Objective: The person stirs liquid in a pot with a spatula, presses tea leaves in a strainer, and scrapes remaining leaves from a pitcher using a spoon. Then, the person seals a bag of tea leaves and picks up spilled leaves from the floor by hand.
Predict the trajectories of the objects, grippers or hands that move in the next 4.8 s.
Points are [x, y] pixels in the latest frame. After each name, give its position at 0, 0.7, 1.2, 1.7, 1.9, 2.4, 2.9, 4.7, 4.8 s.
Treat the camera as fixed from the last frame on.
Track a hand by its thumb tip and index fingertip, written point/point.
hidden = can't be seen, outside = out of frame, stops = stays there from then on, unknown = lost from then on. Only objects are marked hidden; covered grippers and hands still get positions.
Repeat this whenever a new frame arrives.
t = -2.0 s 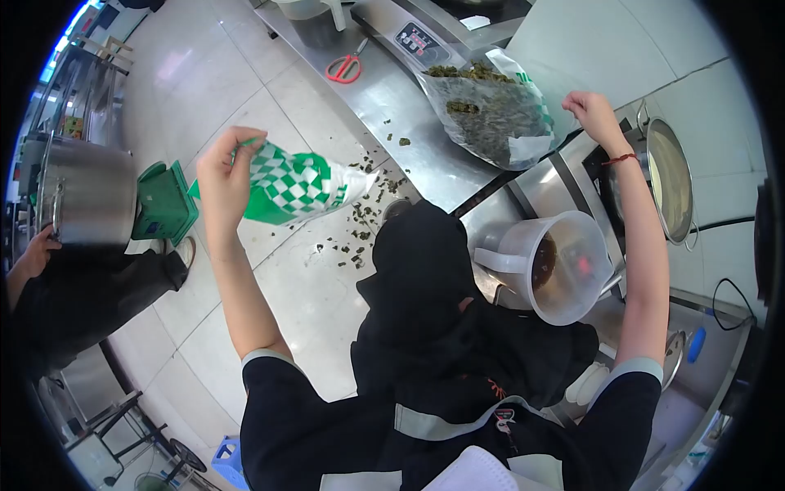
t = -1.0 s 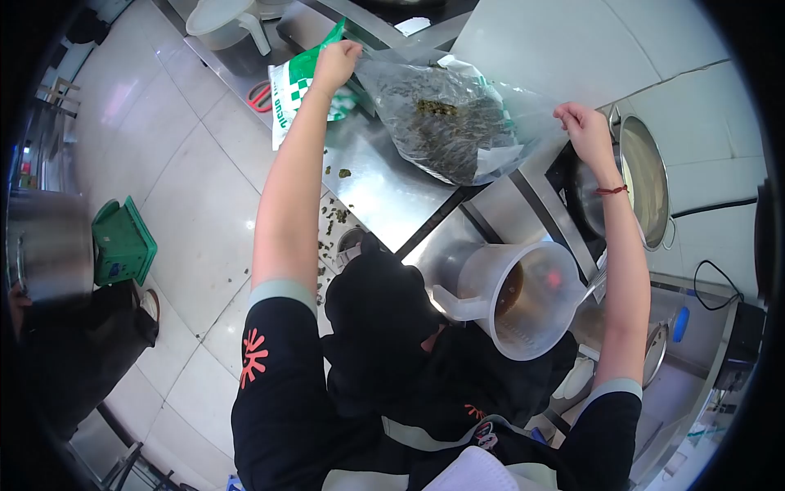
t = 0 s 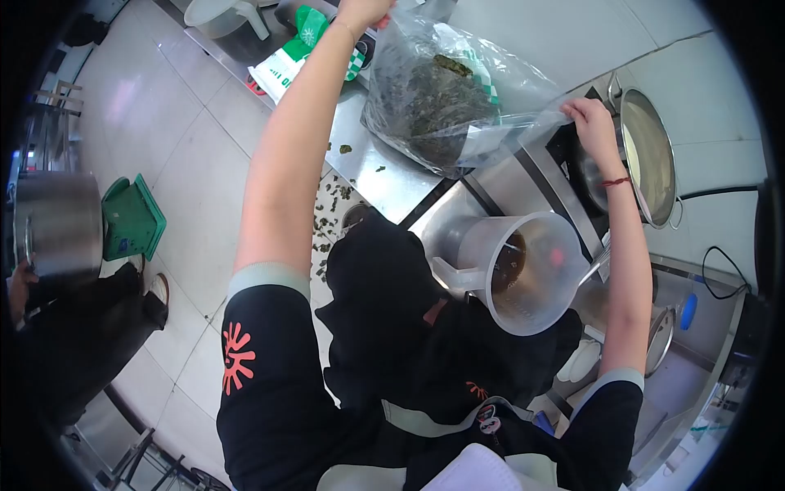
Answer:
clear plastic bag of tea leaves: [439, 101] [431, 107] [434, 111] [424, 115] [418, 116] [432, 112] [431, 114] [423, 137] [417, 146]
left hand: outside/[392, 9] [343, 129]/[344, 127] [387, 133]/[386, 106] [331, 129]/[325, 120] [349, 134]/[339, 135] [378, 170]/[377, 160] [338, 171]/[338, 165] [345, 38]/[358, 50] [298, 95]/[310, 104]
right hand: [572, 108]/[569, 103] [559, 135]/[550, 119] [500, 141]/[503, 97] [486, 127]/[481, 89] [479, 135]/[473, 94] [517, 82]/[522, 83] [505, 111]/[512, 111] [539, 142]/[541, 133] [538, 158]/[540, 150]

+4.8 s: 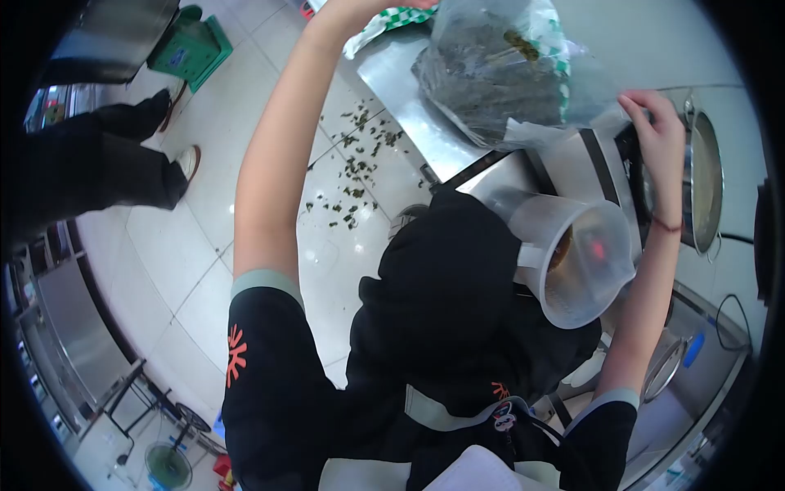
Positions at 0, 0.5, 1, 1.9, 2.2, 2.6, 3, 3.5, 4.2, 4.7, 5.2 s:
loose dried tea leaves: [358, 160] [358, 160] [358, 160] [358, 160] [358, 160] [358, 160] [369, 173] [370, 188] [383, 12] [370, 136] [370, 136]
left hand: outside [302, 202]/[300, 195] [328, 207]/[314, 206] [357, 188]/[347, 187] [361, 194]/[352, 196] [375, 195]/[358, 191] [372, 185]/[346, 159] [368, 192]/[369, 184] [416, 4]/outside [323, 16]/[332, 7] [329, 185]/[314, 185]
right hand: [626, 98]/[627, 94] [591, 107]/[601, 75] [579, 116]/[596, 77] [609, 151]/[632, 117] [600, 153]/[621, 119] [597, 159]/[616, 124] unknown

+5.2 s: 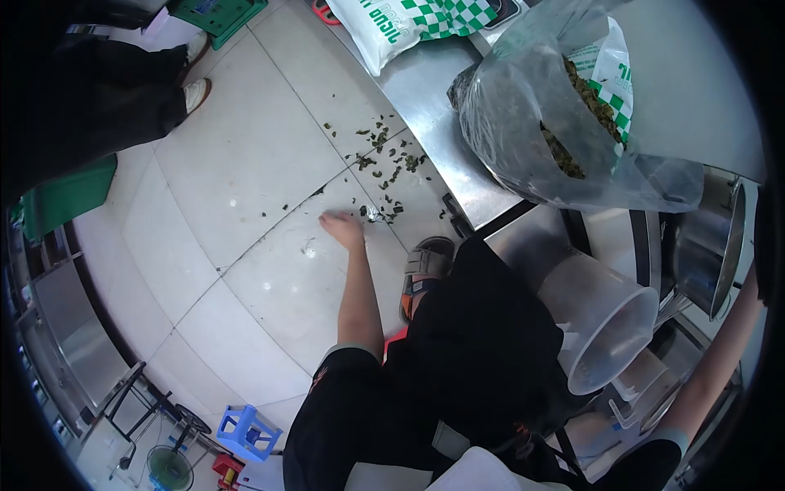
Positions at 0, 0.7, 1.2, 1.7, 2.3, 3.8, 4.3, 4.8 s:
loose dried tea leaves: [383, 166] [383, 166] [383, 166] [383, 166] [369, 174] [377, 185] [377, 185] [382, 190]
left hand: [342, 212]/[324, 211] [338, 124]/[336, 120] [381, 123]/[377, 121] unknown

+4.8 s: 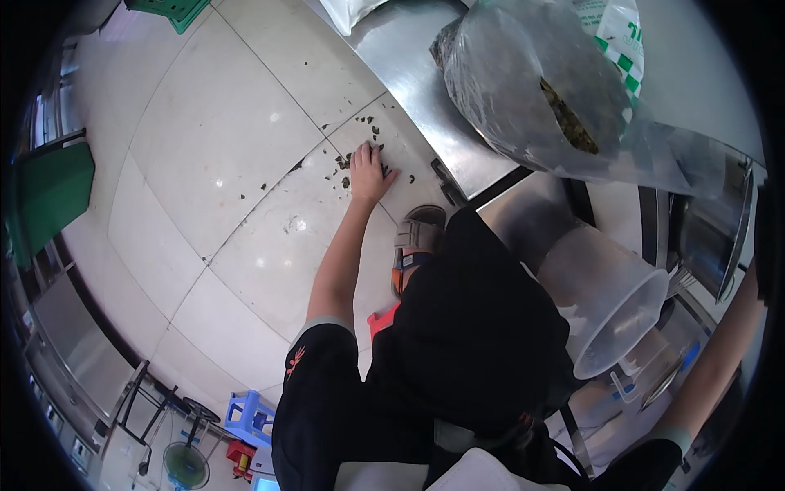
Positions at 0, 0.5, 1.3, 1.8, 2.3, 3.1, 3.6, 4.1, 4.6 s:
loose dried tea leaves: [363, 160] [355, 176] [364, 215] [364, 215] [361, 187] [348, 169] [362, 147] [373, 130] [390, 108]
left hand: [392, 171]/[378, 150] [369, 184]/[371, 176] unknown

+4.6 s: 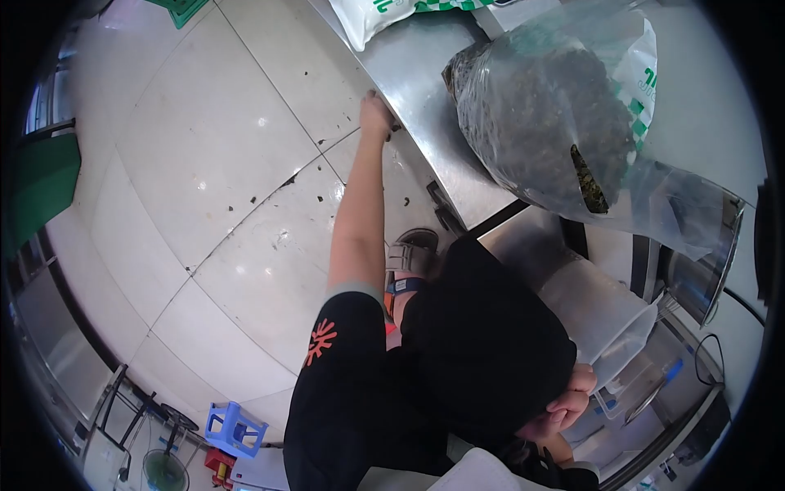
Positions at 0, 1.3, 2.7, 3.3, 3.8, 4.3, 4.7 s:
loose dried tea leaves: [390, 128] [356, 187] [397, 191] [348, 192] [378, 205] [404, 190] [405, 184]
left hand: [388, 105]/[383, 100] [357, 183]/[352, 177] [409, 203]/[408, 196] [352, 196]/[351, 191] [386, 212]/[379, 203] [406, 195]/[405, 188] [409, 192]/[412, 187]

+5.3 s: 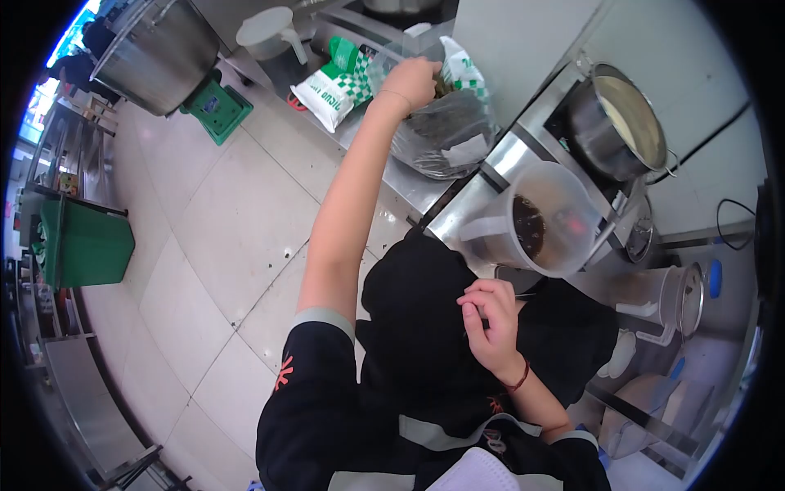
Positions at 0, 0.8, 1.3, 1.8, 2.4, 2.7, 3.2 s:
left hand: [429, 71]/[433, 61] [93, 335]/[83, 309] [192, 143]/[200, 146] [41, 283]/[42, 283] [35, 171]/[37, 170] [48, 113]/[49, 113] [91, 34]/[93, 35]
right hand: [469, 306]/[469, 301] [512, 390]/[517, 376] [356, 265]/[362, 256] [217, 121]/[226, 124] [65, 93]/[70, 95] [76, 63]/[79, 65] outside

